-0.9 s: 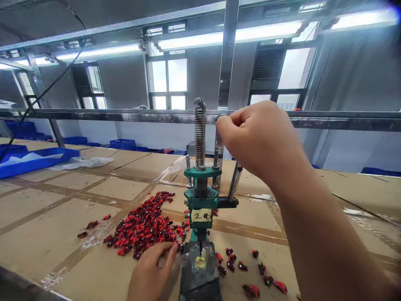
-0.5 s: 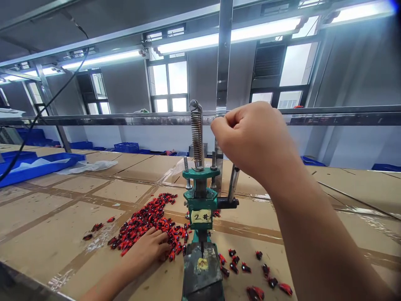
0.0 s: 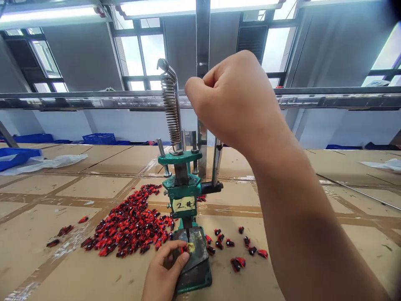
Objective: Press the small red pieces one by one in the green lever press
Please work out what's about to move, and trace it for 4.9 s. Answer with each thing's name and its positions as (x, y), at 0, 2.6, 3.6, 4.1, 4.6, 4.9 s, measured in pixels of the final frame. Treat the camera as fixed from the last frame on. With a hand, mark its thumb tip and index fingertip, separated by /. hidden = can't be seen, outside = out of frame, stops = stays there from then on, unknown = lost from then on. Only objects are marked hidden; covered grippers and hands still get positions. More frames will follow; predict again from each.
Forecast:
metal press lever with red knob: (218, 150) hidden (212, 160) (206, 210) (208, 166) (208, 149)
left hand: (188, 252)/(185, 248) (164, 247)/(167, 245) (192, 245)/(189, 243) (192, 245)/(190, 243) (190, 249)/(191, 253) (178, 237)/(181, 242)

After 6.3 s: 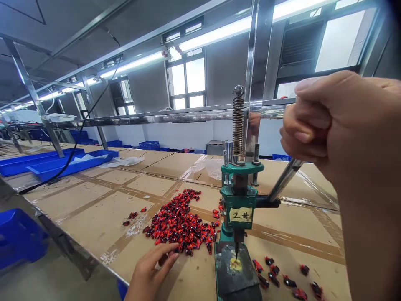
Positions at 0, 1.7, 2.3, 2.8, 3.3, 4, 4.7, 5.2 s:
metal press lever with red knob: (291, 170) (315, 168) (314, 167) (319, 181) (326, 202) (309, 167) (320, 169) (318, 227)
small red and black piece: hidden (219, 248) (236, 259) (237, 263) (235, 260) hidden hidden hidden
left hand: (176, 255)/(177, 247) (222, 250)/(218, 241) (241, 261)/(234, 257) (238, 266)/(237, 262) (238, 265)/(237, 273) (217, 234)/(218, 235) (243, 260)/(233, 261) (240, 262)/(233, 263)
right hand: (294, 90)/(339, 124) (302, 83)/(338, 120) (305, 81)/(332, 123) unknown

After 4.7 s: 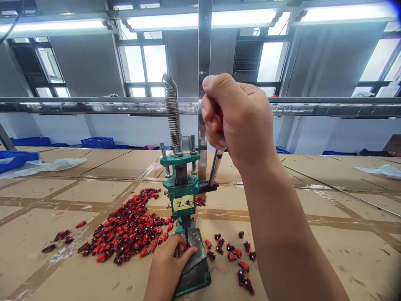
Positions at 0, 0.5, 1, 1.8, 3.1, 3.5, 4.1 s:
metal press lever with red knob: (218, 156) (215, 203) (210, 210) (219, 154) hidden (211, 214) (212, 158)
left hand: (194, 246)/(185, 251) (192, 249)/(186, 252) (186, 251)/(184, 255) (164, 244)/(173, 245) (194, 251)/(186, 252) (186, 248)/(185, 253) (149, 247)/(153, 251)
right hand: (201, 80)/(213, 122) (233, 263)/(231, 300) (243, 184)/(233, 237) (199, 80)/(205, 128) unknown

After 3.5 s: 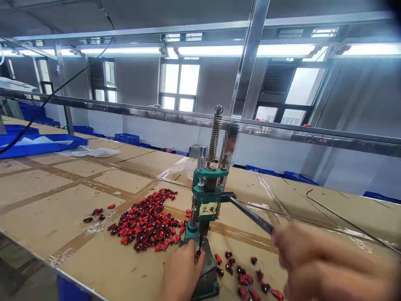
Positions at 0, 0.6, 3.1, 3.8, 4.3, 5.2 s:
metal press lever with red knob: (257, 218) (256, 176) hidden (252, 173) (256, 174) (255, 173)
small red and black piece: hidden hidden hidden hidden (186, 239) (198, 253)
left hand: (198, 254)/(197, 260) (165, 243)/(166, 248) (202, 262)/(201, 267) (163, 237)/(164, 240) (192, 242)/(188, 238) (204, 256)/(194, 255)
right hand: (273, 219)/(270, 251) (257, 123)/(259, 168) unknown

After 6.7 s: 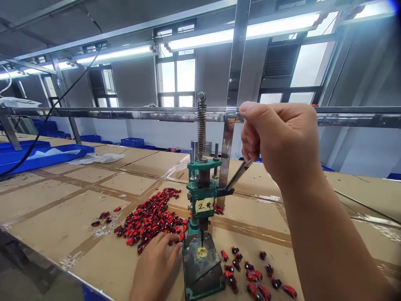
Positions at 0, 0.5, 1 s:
left hand: (181, 245)/(182, 245) (158, 245)/(153, 252) (190, 246)/(186, 251)

